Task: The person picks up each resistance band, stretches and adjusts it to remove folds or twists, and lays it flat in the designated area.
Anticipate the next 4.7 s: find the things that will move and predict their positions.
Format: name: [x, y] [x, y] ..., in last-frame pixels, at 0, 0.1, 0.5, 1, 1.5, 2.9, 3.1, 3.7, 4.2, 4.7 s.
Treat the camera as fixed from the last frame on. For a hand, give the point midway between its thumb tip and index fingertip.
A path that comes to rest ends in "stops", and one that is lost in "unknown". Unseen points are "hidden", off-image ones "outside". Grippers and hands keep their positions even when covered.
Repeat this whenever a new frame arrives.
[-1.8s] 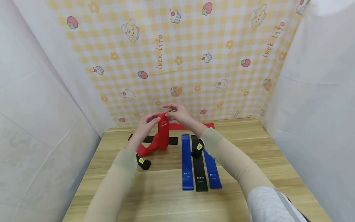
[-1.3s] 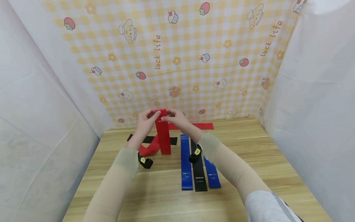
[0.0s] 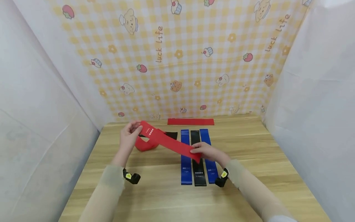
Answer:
red resistance band: [171, 144] [172, 144] [179, 148] [182, 152] [185, 154] [191, 146] [192, 146] [197, 146] [200, 148] [209, 149]
left hand: [139, 124] [139, 129] [146, 142] [151, 153] [155, 158] [164, 167] [167, 167] [177, 169] [189, 174] [204, 179]
right hand: [187, 153] [192, 152] [203, 147] [207, 145] [208, 140] [207, 125] [208, 124] [211, 122] [210, 120] [213, 120]

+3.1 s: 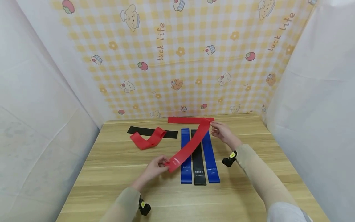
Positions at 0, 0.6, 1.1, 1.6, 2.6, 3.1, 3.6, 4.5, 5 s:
red resistance band: [192, 146] [198, 145] [201, 147] [209, 148] [221, 149] [221, 149] [221, 150] stops
left hand: [168, 166] [177, 168] [189, 174] [205, 179] [224, 180] [226, 181] stops
right hand: [209, 123] [212, 121] [211, 120] [214, 119] [220, 119] [221, 119] [221, 120] [222, 123] [221, 124]

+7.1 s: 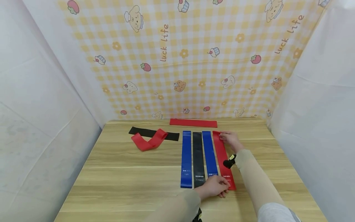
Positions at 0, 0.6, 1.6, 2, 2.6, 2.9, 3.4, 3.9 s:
left hand: [229, 190] [229, 190] [225, 186] [191, 170] [150, 150] [143, 147] [144, 150] [146, 157]
right hand: [220, 133] [220, 133] [203, 132] [190, 136] [171, 145] [162, 149] [154, 151] [154, 153]

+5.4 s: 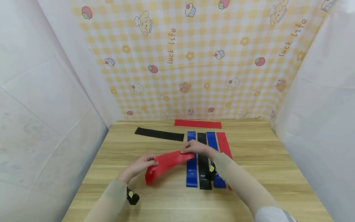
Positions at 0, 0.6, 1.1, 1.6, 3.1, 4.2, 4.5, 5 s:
red resistance band: [168, 162] [171, 170] [173, 172] [174, 169] [172, 160] [172, 162] stops
left hand: [155, 165] [160, 173] [154, 182] [148, 179] [143, 167] [140, 165] stops
right hand: [181, 154] [187, 158] [191, 159] [195, 156] [198, 156] stops

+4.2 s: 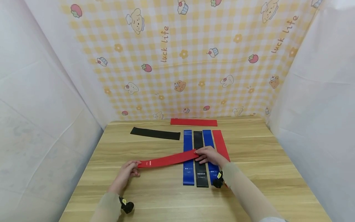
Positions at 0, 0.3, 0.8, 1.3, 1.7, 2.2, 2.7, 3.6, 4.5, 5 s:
red resistance band: [168, 161] [168, 161] [169, 163] [168, 161] [171, 159] [174, 158] [178, 159] [184, 157] [191, 152] [194, 153]
left hand: [136, 165] [137, 166] [138, 165] [137, 164] [140, 164] [146, 166] [152, 170] [161, 175] [168, 171] [173, 172]
right hand: [194, 153] [193, 154] [194, 152] [193, 149] [194, 147] [196, 144] [199, 141] [202, 137] [208, 133] [210, 133]

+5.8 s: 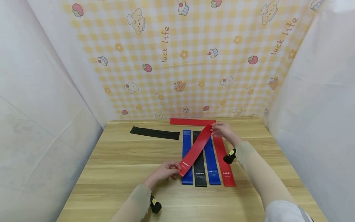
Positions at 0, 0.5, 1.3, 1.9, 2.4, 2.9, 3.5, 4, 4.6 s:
red resistance band: [196, 150] [199, 150] [206, 150] [217, 153] [224, 154] [231, 154] [235, 154] [237, 154] [238, 156]
left hand: [178, 172] [185, 174] [197, 176] [214, 182] [225, 184] [236, 185] [242, 184] [244, 183] [247, 185]
right hand: [211, 127] [211, 123] [214, 122] [221, 124] [225, 124] [229, 124] [231, 124] [234, 125] [235, 126]

